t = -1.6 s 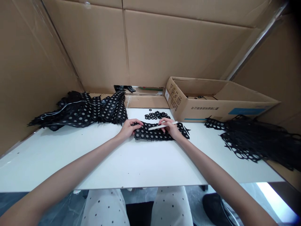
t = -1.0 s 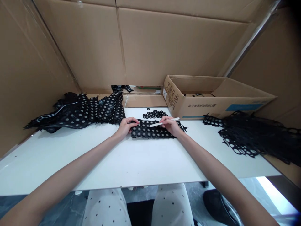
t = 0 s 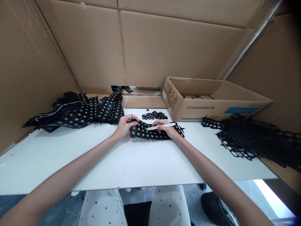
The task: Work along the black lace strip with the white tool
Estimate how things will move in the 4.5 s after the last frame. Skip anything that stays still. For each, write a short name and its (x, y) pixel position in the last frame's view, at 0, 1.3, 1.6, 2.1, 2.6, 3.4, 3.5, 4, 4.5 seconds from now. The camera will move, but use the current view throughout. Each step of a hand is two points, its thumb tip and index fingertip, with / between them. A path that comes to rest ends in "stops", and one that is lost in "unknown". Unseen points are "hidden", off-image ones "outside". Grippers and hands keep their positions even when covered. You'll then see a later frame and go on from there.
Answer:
black perforated lace strip: (155, 132) (154, 132) (152, 135) (153, 135) (150, 135) stops
white pen-shaped tool: (161, 126) (164, 125) (164, 122) (171, 121) (166, 121) (166, 121) (166, 121) stops
left hand: (138, 123)/(138, 122) (137, 120)/(138, 120) (135, 117)/(134, 112) (152, 123)/(148, 128) (151, 124)/(148, 128) (157, 123)/(154, 127) stops
right hand: (159, 128)/(154, 126) (162, 125)/(159, 126) (160, 121)/(159, 124) (168, 117)/(167, 123) (162, 117)/(162, 124) (161, 119)/(163, 125) (160, 119)/(163, 125) (158, 121)/(161, 126) (158, 119)/(161, 125)

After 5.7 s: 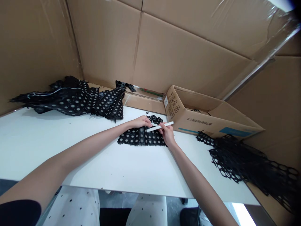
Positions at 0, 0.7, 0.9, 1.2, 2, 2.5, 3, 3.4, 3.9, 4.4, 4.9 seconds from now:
white pen-shaped tool: (160, 127) (168, 127) (167, 127) (166, 126) (165, 126) (164, 128) (171, 129) (169, 128) (171, 128) (169, 129) (166, 129)
right hand: (161, 123)/(160, 127) (167, 122)/(165, 128) (164, 122)/(163, 128) (162, 123)/(161, 128) (161, 123)/(161, 126) (159, 125)/(163, 130) (162, 127)/(163, 127) (161, 128)/(161, 128) (163, 128)/(162, 128) (162, 127)/(162, 128) (159, 124)/(158, 130)

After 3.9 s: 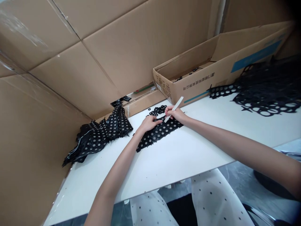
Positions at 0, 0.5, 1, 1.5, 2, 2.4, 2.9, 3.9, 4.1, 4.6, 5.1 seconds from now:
black perforated lace strip: (158, 131) (157, 132) (156, 133) (156, 132) (153, 135) stops
white pen-shaped tool: (174, 109) (173, 111) (170, 113) (173, 111) (173, 112) (172, 113) (172, 115) (174, 112) (173, 113) (172, 115) (174, 111)
left hand: (162, 120)/(156, 124) (161, 120)/(158, 124) (158, 118)/(155, 123) (158, 118)/(154, 123) (155, 126)/(154, 125) (159, 127)/(153, 125) (161, 125)/(152, 123) (158, 129)/(157, 122) (158, 129)/(157, 125) (162, 123)/(154, 124) (157, 128)/(149, 127)
right hand: (167, 114)/(167, 115) (165, 114)/(166, 115) (161, 114)/(164, 119) (164, 116)/(166, 115) (165, 118)/(166, 118) (164, 119)/(164, 120) (163, 121)/(165, 122) (166, 118)/(166, 120) (166, 119)/(166, 120) (166, 120)/(165, 121) (165, 117)/(168, 117)

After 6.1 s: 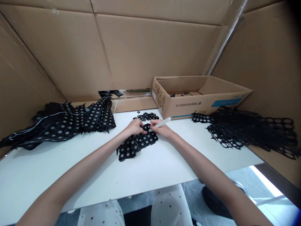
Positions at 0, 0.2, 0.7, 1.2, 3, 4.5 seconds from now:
left hand: (148, 133)/(141, 130) (148, 132)/(141, 130) (150, 130)/(143, 131) (149, 129)/(141, 129) (146, 132)/(142, 129) (149, 127)/(145, 128)

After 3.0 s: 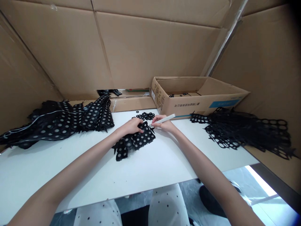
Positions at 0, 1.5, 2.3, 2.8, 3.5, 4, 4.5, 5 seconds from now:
white pen-shaped tool: (163, 121) (160, 121) (159, 121) (160, 120) (158, 118) stops
left hand: (145, 132)/(140, 129) (147, 126)/(143, 128) (147, 125)/(144, 128) (147, 124)/(146, 125) stops
right hand: (152, 124)/(153, 124) (150, 124)/(154, 126) (152, 126)/(155, 126) (151, 123)/(153, 124) (148, 121)/(149, 125) (150, 119)/(151, 124) stops

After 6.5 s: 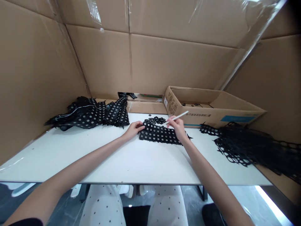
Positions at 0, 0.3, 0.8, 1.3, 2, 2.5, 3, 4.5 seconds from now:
white pen-shaped tool: (176, 118) (160, 130) (160, 130) (159, 131) (159, 131) (163, 131) (159, 131) (162, 132)
left hand: (146, 127)/(144, 127) (145, 131)/(145, 124) (143, 130)/(144, 123) (142, 130)/(144, 123) (143, 130)/(142, 125) (143, 129)/(142, 124) (143, 129)/(141, 125) (142, 126)/(138, 124)
right hand: (168, 119)/(169, 121) (156, 129)/(155, 130) (155, 131)/(154, 130) (155, 131)/(153, 131) (155, 131)/(154, 132) (158, 130)/(158, 131) (153, 133)/(155, 133) (155, 134)/(157, 134)

